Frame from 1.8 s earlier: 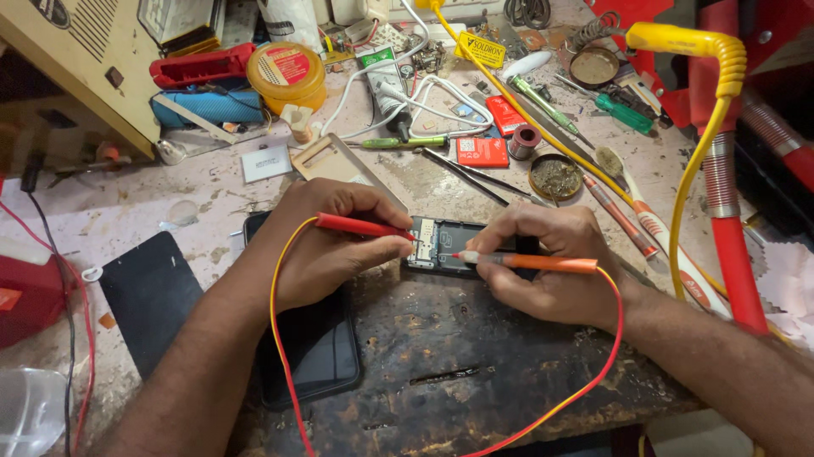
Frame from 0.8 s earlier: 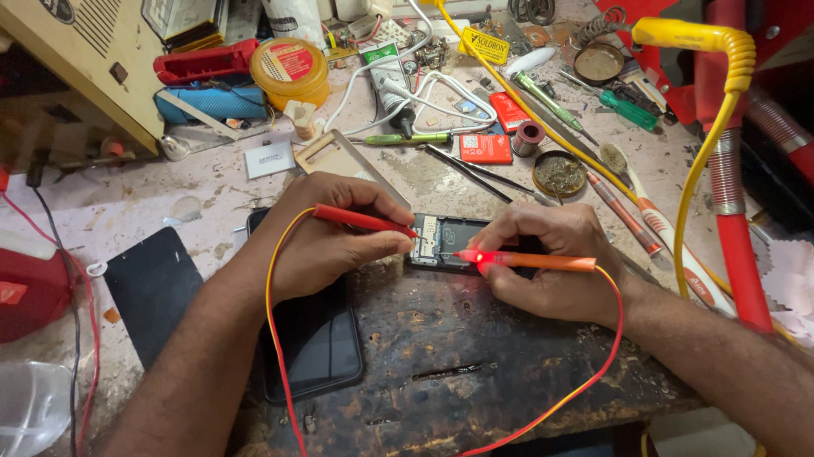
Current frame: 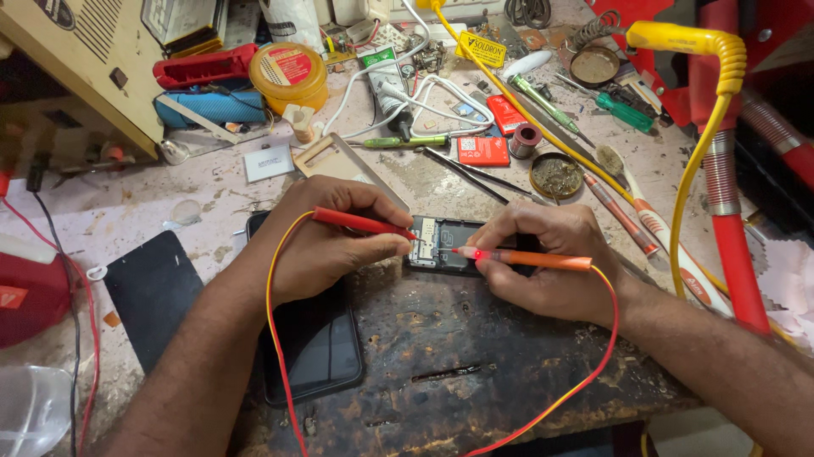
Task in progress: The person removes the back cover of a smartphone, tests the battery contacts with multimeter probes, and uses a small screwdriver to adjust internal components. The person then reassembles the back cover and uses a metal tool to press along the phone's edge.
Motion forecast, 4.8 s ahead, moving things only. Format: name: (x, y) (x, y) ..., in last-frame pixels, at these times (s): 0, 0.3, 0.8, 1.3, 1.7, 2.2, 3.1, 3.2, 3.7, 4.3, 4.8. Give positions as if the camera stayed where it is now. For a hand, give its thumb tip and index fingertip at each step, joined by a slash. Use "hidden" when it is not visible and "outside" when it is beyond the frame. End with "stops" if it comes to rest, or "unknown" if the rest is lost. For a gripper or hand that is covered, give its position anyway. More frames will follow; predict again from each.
red test probe: (361, 223) (361, 223) (360, 224) (361, 224) (360, 224) (359, 224) (523, 269) (560, 261) (542, 245) (519, 250) (519, 249)
orange test probe with indicator light: (524, 258) (525, 258) (524, 261) (525, 261) (525, 258) (525, 254) (382, 198) (347, 188) (365, 233) (360, 229) (359, 228)
left hand: (403, 247)/(404, 233) (402, 248)/(405, 234) (402, 248)/(405, 232) (402, 249)/(403, 233) (403, 249)/(404, 232) (405, 248)/(403, 231) (399, 192)/(392, 168) (388, 191)/(378, 177) (404, 246)/(401, 233) (400, 247)/(394, 236) (388, 252)/(391, 235)
right hand: (482, 265)/(487, 255) (485, 263)/(490, 255) (485, 266)/(488, 256) (486, 268)/(486, 259) (485, 264)/(489, 253) (484, 260)/(482, 245) (479, 233)/(484, 221) (504, 238)/(506, 226) (489, 246)/(491, 234) (485, 258)/(490, 246) (486, 259)/(488, 245)

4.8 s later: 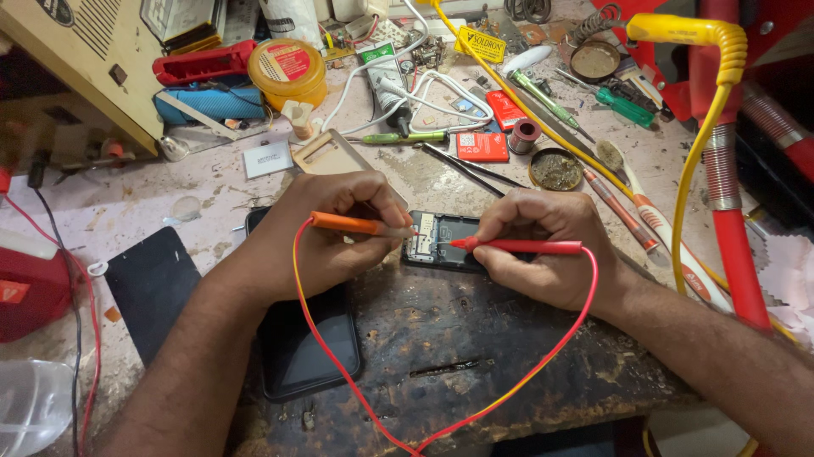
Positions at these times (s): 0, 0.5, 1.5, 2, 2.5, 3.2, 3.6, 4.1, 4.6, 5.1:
red test probe: (519, 245) (519, 246) (517, 249) (519, 245) (519, 245) (517, 248) (517, 249) (517, 249) (519, 251) (531, 217)
left hand: (388, 248)/(390, 231) (392, 247)/(391, 231) (394, 247)/(391, 232) (394, 246)/(390, 234) (395, 246)/(392, 232) (393, 245)/(390, 233) (389, 249)/(391, 233) (392, 248)/(391, 232) (392, 248)/(394, 232) (396, 233)/(392, 218)
right hand: (485, 256)/(488, 242) (485, 255)/(490, 242) (484, 260)/(489, 249) (485, 254)/(489, 242) (485, 255)/(489, 243) (483, 258)/(487, 248) (482, 259)/(489, 248) (482, 259)/(488, 248) (484, 258)/(491, 249) (492, 214)/(504, 214)

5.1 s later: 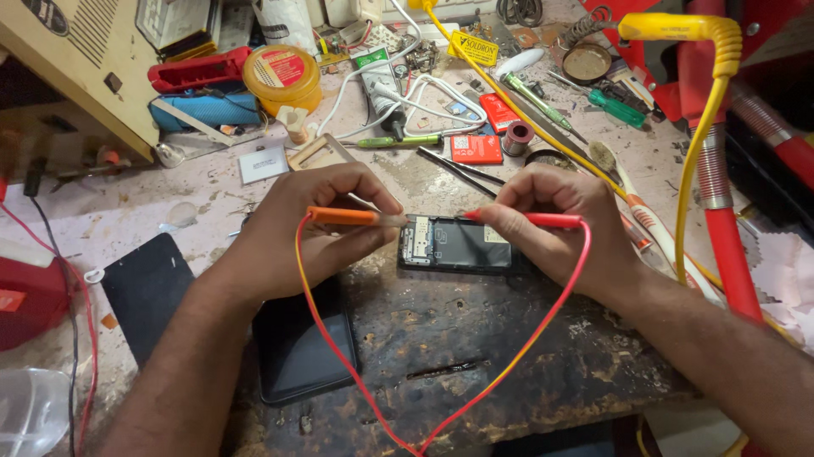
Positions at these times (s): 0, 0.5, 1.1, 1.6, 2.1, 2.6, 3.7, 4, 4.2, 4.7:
red test probe: (527, 218) (547, 216) (300, 141) (256, 170) (210, 200) stops
orange test probe with indicator light: (356, 217) (345, 187) (270, 155) (231, 189) (213, 186) stops
copper-orange precision screwdriver: (632, 230) (632, 230) (632, 230) (632, 230) (589, 180) (589, 145) (453, 135) (481, 109) (516, 154) (624, 216)
left hand: (392, 236)/(388, 221) (391, 186)/(392, 185) (266, 156)/(283, 138) (271, 196)/(298, 135) unknown
right hand: (488, 216)/(500, 215) (511, 189)/(535, 196) (468, 236)/(472, 181) (464, 269)/(460, 199) (590, 192)/(601, 175) (583, 154)/(589, 129) (466, 148)/(494, 97) (485, 125)/(520, 67) (534, 194)/(524, 145) (616, 235)/(622, 191)

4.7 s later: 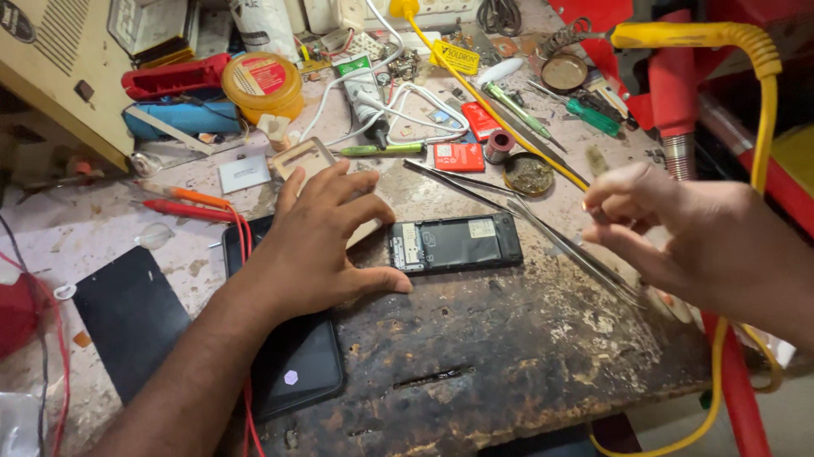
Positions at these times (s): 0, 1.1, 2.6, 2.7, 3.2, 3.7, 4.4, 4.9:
copper-orange precision screwdriver: (602, 222) (617, 288) (619, 334) (607, 355) (609, 297) (569, 209) (428, 154) (414, 164)
right hand: (595, 239)/(599, 196) (611, 273)/(614, 232) (631, 351)/(602, 330) (618, 370)/(612, 366) (594, 330)/(607, 307) (553, 221)/(529, 206) (430, 165)/(454, 100) (422, 184)/(442, 120)

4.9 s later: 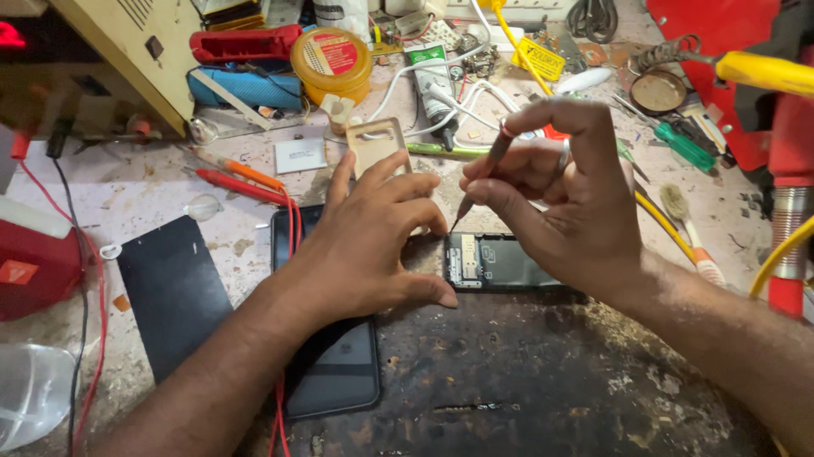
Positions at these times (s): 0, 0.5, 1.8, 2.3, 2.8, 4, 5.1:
copper-orange precision screwdriver: (483, 174) (481, 181) (480, 182) (478, 180) (451, 85) (498, 173) (526, 226)
green precision screwdriver: (445, 151) (445, 151) (445, 151) (445, 151) (445, 151) (594, 124) (625, 67)
left hand: (453, 312)/(436, 235) (456, 312)/(436, 239) (453, 300)/(444, 232) (454, 300)/(444, 229) (424, 176)/(412, 178) (455, 187)/(422, 178) (453, 302)/(439, 228)
right hand: (479, 192)/(517, 128) (461, 201)/(516, 132) (463, 207)/(508, 139) (463, 211)/(494, 154) (571, 90)/(611, 43) (597, 56)/(625, 39) (576, 97)/(674, 17)

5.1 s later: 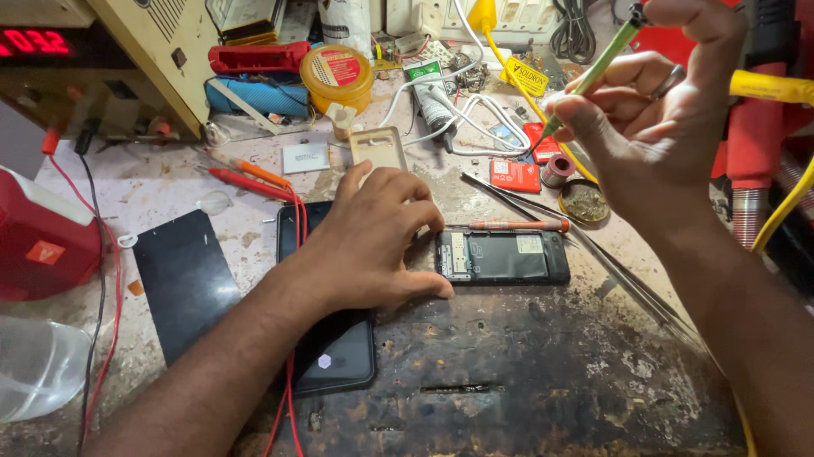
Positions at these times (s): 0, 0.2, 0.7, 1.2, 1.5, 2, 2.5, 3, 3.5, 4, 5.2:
small black phone with open back: (502, 255) (511, 269) stops
copper-orange precision screwdriver: (515, 226) (515, 226) (515, 226) (515, 226) (515, 226) (515, 226) (515, 226) (515, 226) (466, 168) stops
green precision screwdriver: (590, 79) (560, 96) (504, 147) (482, 183) (479, 182) (483, 180) (482, 185) (560, 110) (580, 97) (508, 155) (489, 181)
left hand: (446, 300)/(433, 230) (452, 309)/(439, 240) (461, 308)/(446, 237) (458, 311)/(447, 238) (460, 309)/(445, 241) (460, 310)/(444, 240) (461, 312)/(446, 241) (444, 222)/(439, 220) (412, 172)/(401, 165) (434, 209)/(421, 189) (462, 311)/(446, 234)
right hand: (559, 110)/(641, 40) (548, 124)/(600, 51) (497, 172)/(524, 104) (479, 211)/(505, 143) (476, 210)/(504, 141) (478, 202)/(514, 139) (476, 210)/(510, 143) (539, 136)/(614, 72) (560, 126)/(640, 59) (496, 176)/(531, 101) (467, 210)/(506, 142)

